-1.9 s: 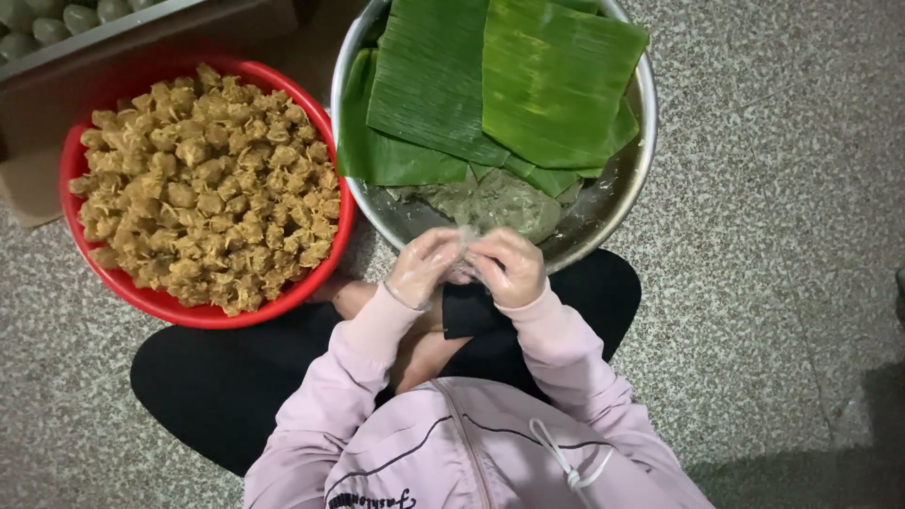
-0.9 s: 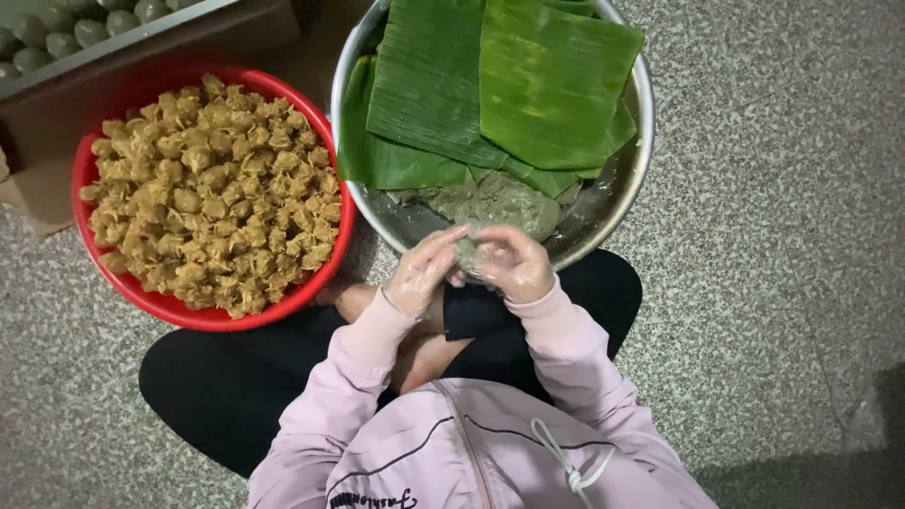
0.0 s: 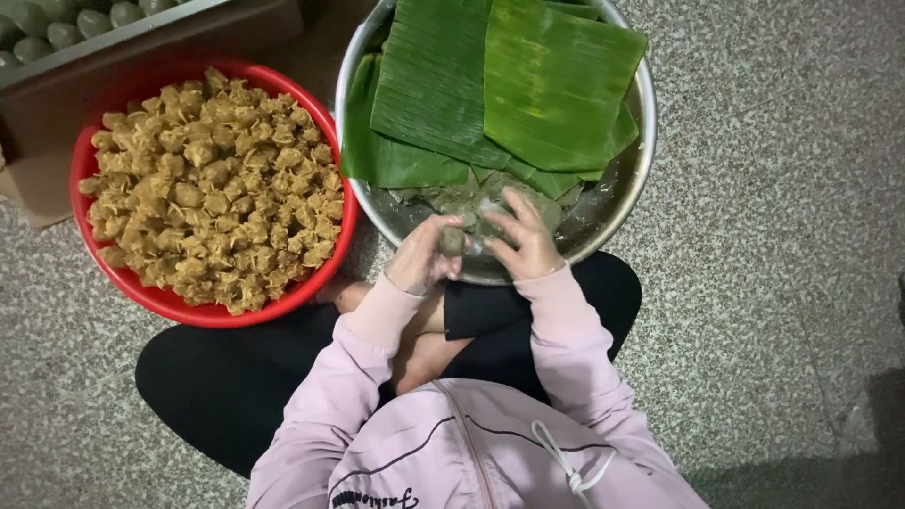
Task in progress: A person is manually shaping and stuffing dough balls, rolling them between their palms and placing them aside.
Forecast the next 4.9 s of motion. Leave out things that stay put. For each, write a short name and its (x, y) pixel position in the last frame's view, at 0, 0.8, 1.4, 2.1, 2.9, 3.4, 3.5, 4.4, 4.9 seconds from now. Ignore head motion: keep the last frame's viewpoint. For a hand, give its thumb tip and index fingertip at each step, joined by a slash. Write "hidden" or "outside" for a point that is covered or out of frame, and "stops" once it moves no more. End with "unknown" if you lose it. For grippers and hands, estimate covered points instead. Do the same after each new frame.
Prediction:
gray-green dough ball: (451, 242) (465, 235) (476, 230) (473, 225) (483, 239) (485, 246) (482, 242) (457, 235) (443, 223)
left hand: (439, 224)/(457, 219) (437, 193)/(472, 209) (449, 214)/(476, 201) (475, 242)/(469, 205) (482, 261)/(473, 219) (486, 254)/(489, 235) (484, 254)/(487, 233) (447, 218)/(466, 211) (426, 199)/(459, 191)
right hand: (490, 239)/(490, 210) (441, 220)/(448, 175) (472, 201)/(487, 149) (476, 236)/(481, 206) (462, 252)/(481, 225) (496, 228)/(494, 220) (493, 231)/(496, 223) (526, 238)/(530, 226) (531, 214)/(539, 206)

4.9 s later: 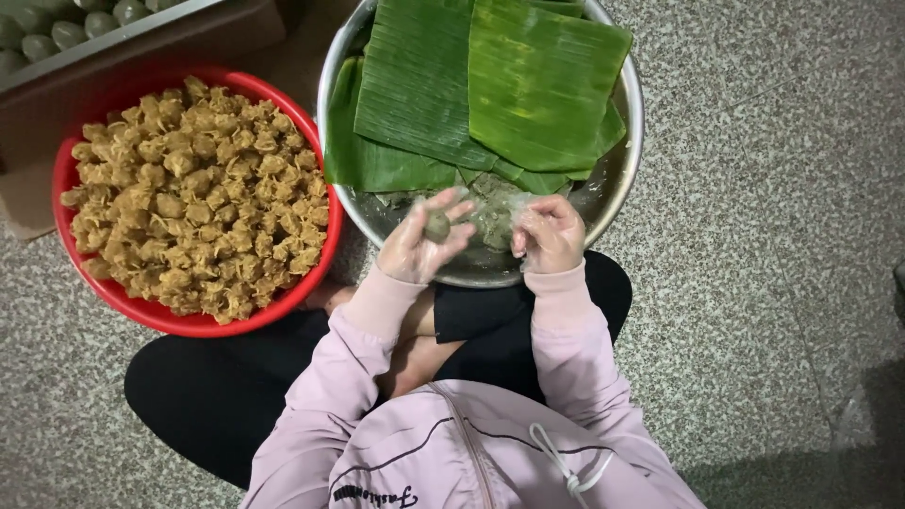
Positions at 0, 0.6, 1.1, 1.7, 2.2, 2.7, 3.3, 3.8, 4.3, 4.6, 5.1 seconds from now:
gray-green dough ball: hidden hidden hidden hidden hidden (444, 208) (461, 248) (449, 233) hidden hidden hidden
left hand: (420, 204)/(453, 194) outside outside outside (400, 209)/(429, 195) (407, 196)/(421, 187) (464, 238)/(476, 214) (428, 201)/(455, 213) (394, 224)/(427, 164) (389, 177)/(460, 160) (448, 234)/(459, 242)
right hand: (527, 214)/(534, 206) (521, 205)/(527, 197) (515, 199)/(519, 190) (495, 213)/(485, 177) (454, 212)/(451, 219) (446, 234)/(444, 197) (446, 267)/(452, 224) (486, 230)/(485, 207) (444, 196)/(456, 147) (418, 222)/(404, 193) (439, 227)/(457, 158)

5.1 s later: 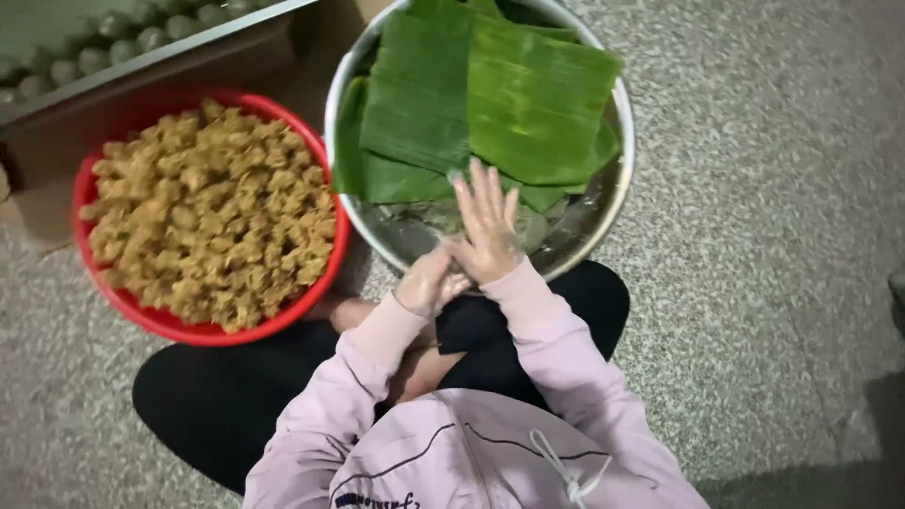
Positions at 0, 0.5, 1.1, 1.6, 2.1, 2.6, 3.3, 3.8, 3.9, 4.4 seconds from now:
gray-green dough ball: hidden (423, 287) (337, 305) (344, 300) (346, 302) (377, 281) (410, 280) stops
yellow filling ball: hidden hidden hidden hidden (277, 248) (372, 279) (423, 283) (420, 278) (422, 281) hidden
left hand: (444, 252)/(454, 259) (407, 282)/(429, 270) (352, 306)/(351, 279) (347, 299)/(347, 279) (356, 305)/(349, 285) (389, 291)/(381, 260) (428, 309)/(410, 261) (438, 296)/(423, 257) (442, 298)/(427, 256) (424, 289)/(415, 252)
right hand: (436, 245)/(451, 181) (416, 286)/(407, 260) (335, 238)/(322, 222) (296, 240)/(256, 225) (288, 262)/(268, 238) (380, 284)/(362, 268) (420, 294)/(420, 269) (429, 292)/(433, 257) (427, 288)/(430, 248) (417, 294)/(415, 267)

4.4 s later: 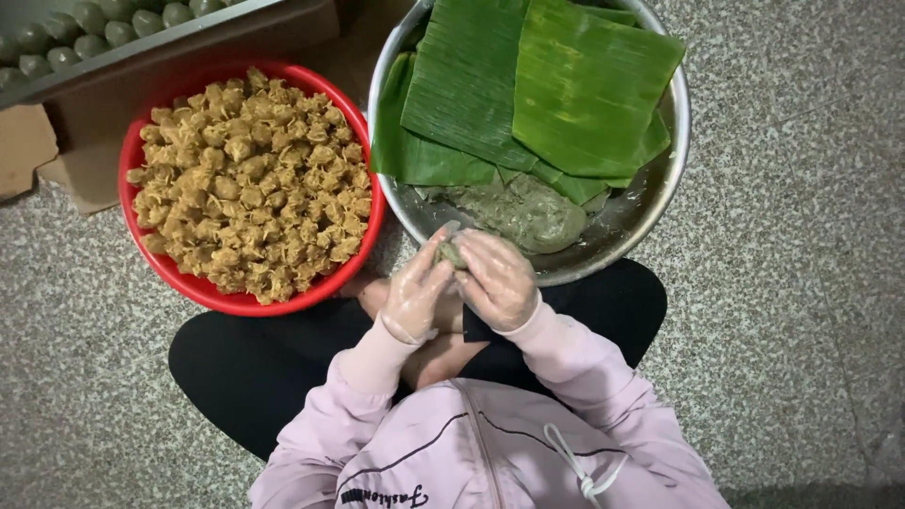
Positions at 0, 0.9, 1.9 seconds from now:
gray-green dough ball: (451, 254) (462, 259) (484, 257)
left hand: (459, 269)/(453, 232) (438, 252)/(470, 246) (482, 280)/(478, 238)
right hand: (453, 274)/(453, 247) (462, 275)/(466, 245) (477, 269)/(479, 238)

